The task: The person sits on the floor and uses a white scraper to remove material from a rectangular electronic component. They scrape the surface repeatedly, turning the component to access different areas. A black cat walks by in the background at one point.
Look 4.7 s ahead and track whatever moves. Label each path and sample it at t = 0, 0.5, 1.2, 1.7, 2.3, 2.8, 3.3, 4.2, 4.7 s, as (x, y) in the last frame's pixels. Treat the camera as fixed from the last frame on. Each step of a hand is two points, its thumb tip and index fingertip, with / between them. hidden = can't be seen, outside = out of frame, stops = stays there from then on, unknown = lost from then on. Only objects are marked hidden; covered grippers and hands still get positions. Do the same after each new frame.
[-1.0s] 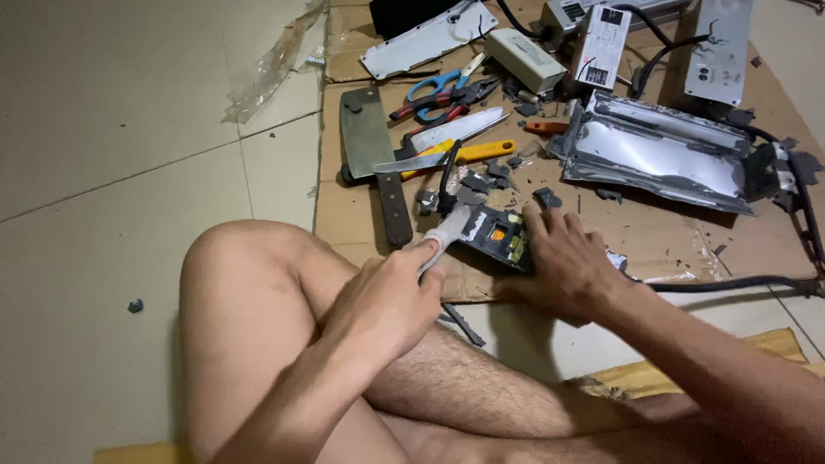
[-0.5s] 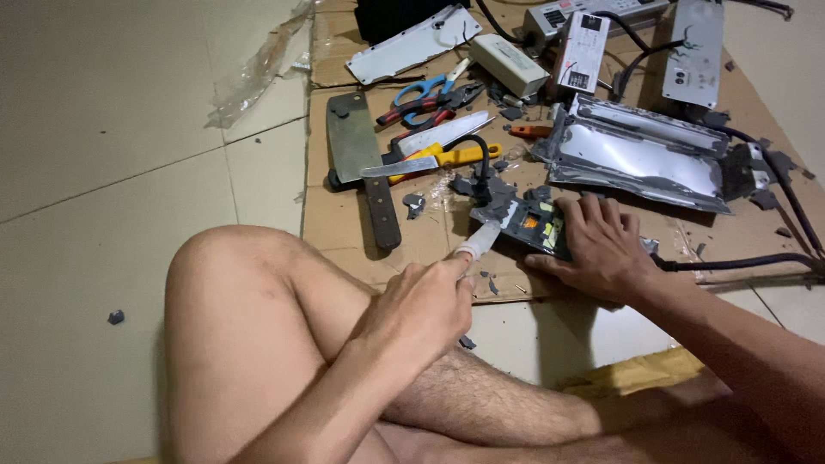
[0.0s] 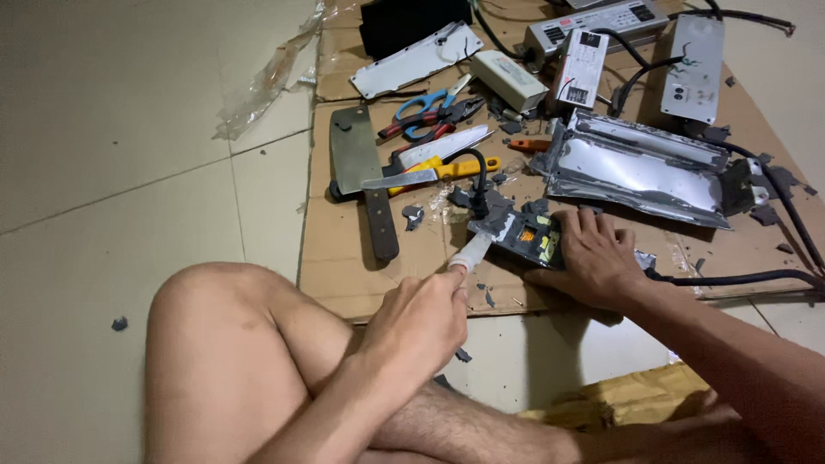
white scraper knife: (463, 262) (473, 262) (484, 250) (486, 248) (490, 244) (496, 235) (488, 231) (474, 230) (493, 234)
dark rectangular electronic component with cables: (557, 246) (555, 244) (560, 246) (560, 246) (564, 248) (562, 248) (565, 246) (538, 260) (528, 261)
left hand: (459, 291)/(467, 275) (463, 302)/(467, 270) (462, 299)/(477, 256) (492, 286)/(496, 273) (504, 268)/(492, 252) (510, 253)/(497, 237) (499, 252)/(492, 243) (482, 257)/(483, 251) (500, 270)/(500, 249)
right hand: (526, 278)/(559, 222) (531, 279)/(558, 221) (528, 276)/(555, 216) (534, 276)/(558, 217) (537, 277)/(556, 217) (530, 274)/(556, 216) (532, 267)/(557, 214) (503, 279)/(547, 245) (517, 273)/(547, 258)

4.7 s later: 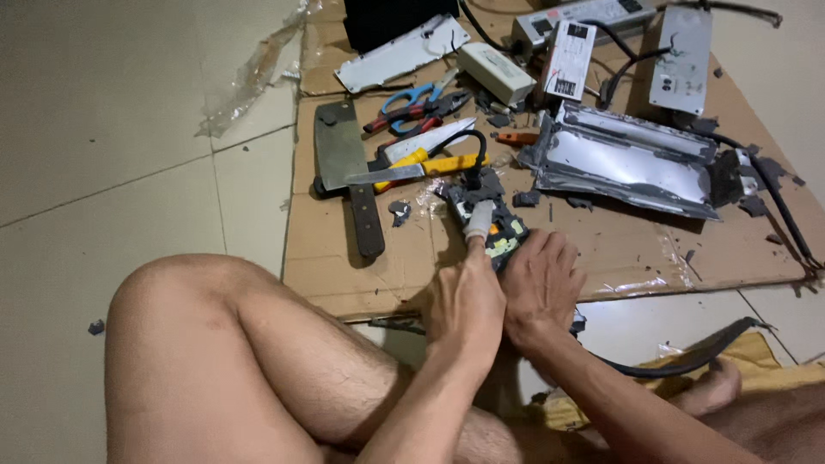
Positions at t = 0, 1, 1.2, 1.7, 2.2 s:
white scraper knife: (477, 229) (419, 231) (420, 235) (420, 238) (407, 234)
dark rectangular electronic component with cables: (514, 256) (505, 270) (494, 268) stops
left hand: (484, 266)/(485, 245) (423, 252)/(426, 240) (414, 255)/(418, 240) (416, 259)/(425, 243) (417, 265)/(417, 251)
right hand: (505, 269)/(534, 253) (471, 214)/(478, 170) (467, 211)/(469, 183) (482, 184)/(491, 197) (447, 206)/(484, 187)

